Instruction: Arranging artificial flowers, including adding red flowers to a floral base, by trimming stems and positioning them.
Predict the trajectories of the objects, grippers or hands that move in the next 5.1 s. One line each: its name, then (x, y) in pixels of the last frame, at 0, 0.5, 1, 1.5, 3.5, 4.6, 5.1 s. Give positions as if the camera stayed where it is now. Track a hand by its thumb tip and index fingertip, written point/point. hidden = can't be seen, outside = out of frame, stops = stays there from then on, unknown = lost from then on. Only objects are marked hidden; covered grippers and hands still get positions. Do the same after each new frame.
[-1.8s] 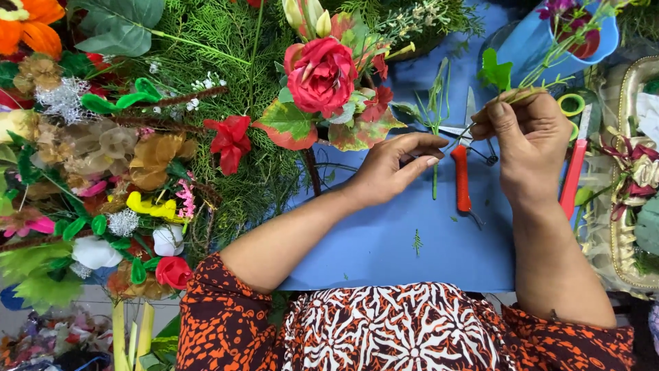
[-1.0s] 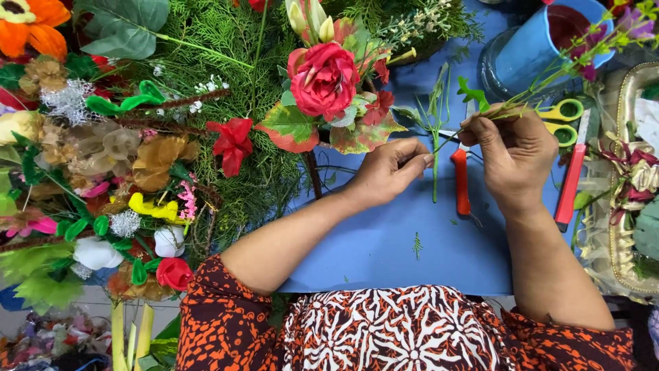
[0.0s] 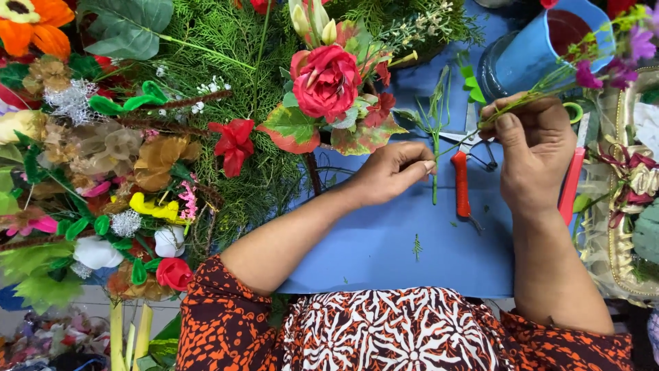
purple artificial flower sprig: (564, 78) (561, 83) (534, 78) (500, 86) outside outside outside
left hand: (430, 164)/(430, 175) (432, 168)/(442, 165) (430, 172)/(437, 167) (423, 175)/(429, 172) (326, 46)/outside (305, 48)/outside (304, 52)/outside
right hand: (503, 113)/(510, 111) (496, 117)/(501, 118) (491, 131)/(489, 134) (484, 133)/(488, 139) outside (369, 22)/(356, 41) (346, 51)/(346, 31)

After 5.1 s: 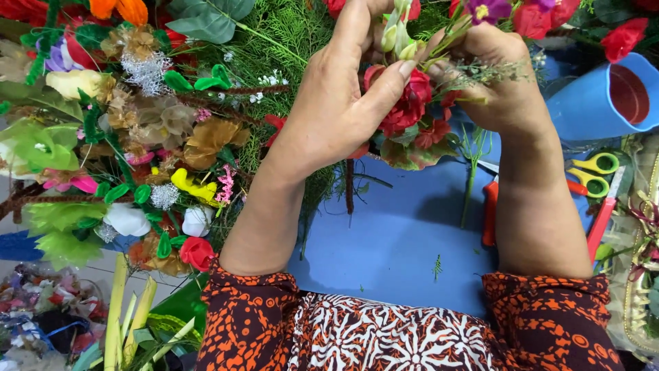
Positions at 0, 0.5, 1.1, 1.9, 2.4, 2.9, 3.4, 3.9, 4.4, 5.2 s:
purple artificial flower sprig: (472, 19) (471, 25) (473, 25) (470, 24) (478, 27) (469, 36) (467, 37) (473, 30) (476, 21) (472, 20)
left hand: (407, 65)/(402, 4) (404, 64)/(405, 3) (406, 64)/(408, 3) (400, 66)/(405, 6) (406, 61)/outside (405, 64)/outside (409, 62)/outside (422, 68)/outside (400, 63)/outside (407, 68)/outside
right hand: (425, 67)/(427, 49) (425, 76)/(419, 29) (422, 78)/(424, 38) (423, 79)/(414, 63) (413, 76)/(405, 68) (408, 82)/(398, 67) (408, 82)/(397, 61) (421, 73)/(406, 55) (422, 80)/(428, 68) (426, 71)/(416, 68)

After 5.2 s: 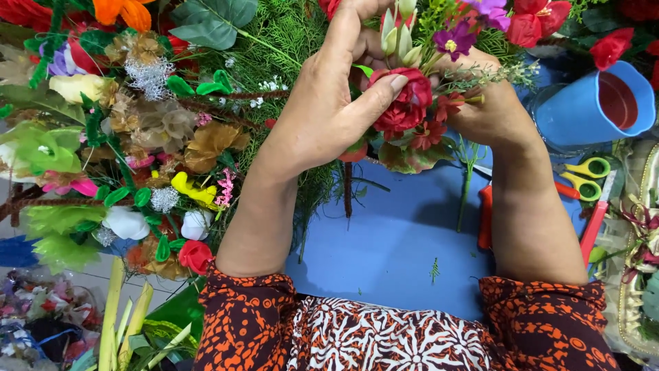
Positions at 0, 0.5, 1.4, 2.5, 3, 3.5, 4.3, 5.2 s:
purple artificial flower sprig: (465, 29) (483, 33) (488, 50) (473, 46) (486, 53) (473, 40) (475, 61) (470, 45)
left hand: (403, 74)/outside (395, 74)/outside (393, 76)/(397, 21) (395, 77)/(394, 29) (390, 77)/(392, 33) (393, 78)/(392, 22) (386, 79)/(393, 29) (395, 79)/(393, 32)
right hand: (422, 77)/(412, 75) (420, 75)/(404, 67) (424, 91)/(413, 77) (415, 87)/(418, 74) (425, 94)/(428, 73) (420, 82)/(436, 73) (429, 87)/(432, 78) (410, 91)/(410, 81)

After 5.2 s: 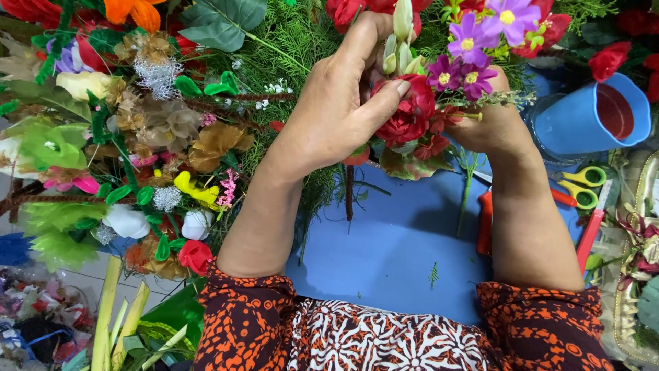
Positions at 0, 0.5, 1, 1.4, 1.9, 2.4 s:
purple artificial flower sprig: (474, 54) (474, 61) (477, 58) (473, 62) (476, 62) (469, 38)
right hand: (414, 96)/(414, 87) (417, 97)/(419, 96) (420, 94)/(411, 94) (427, 104)/(415, 93) (417, 106)/(405, 88) (430, 105)/(436, 79)

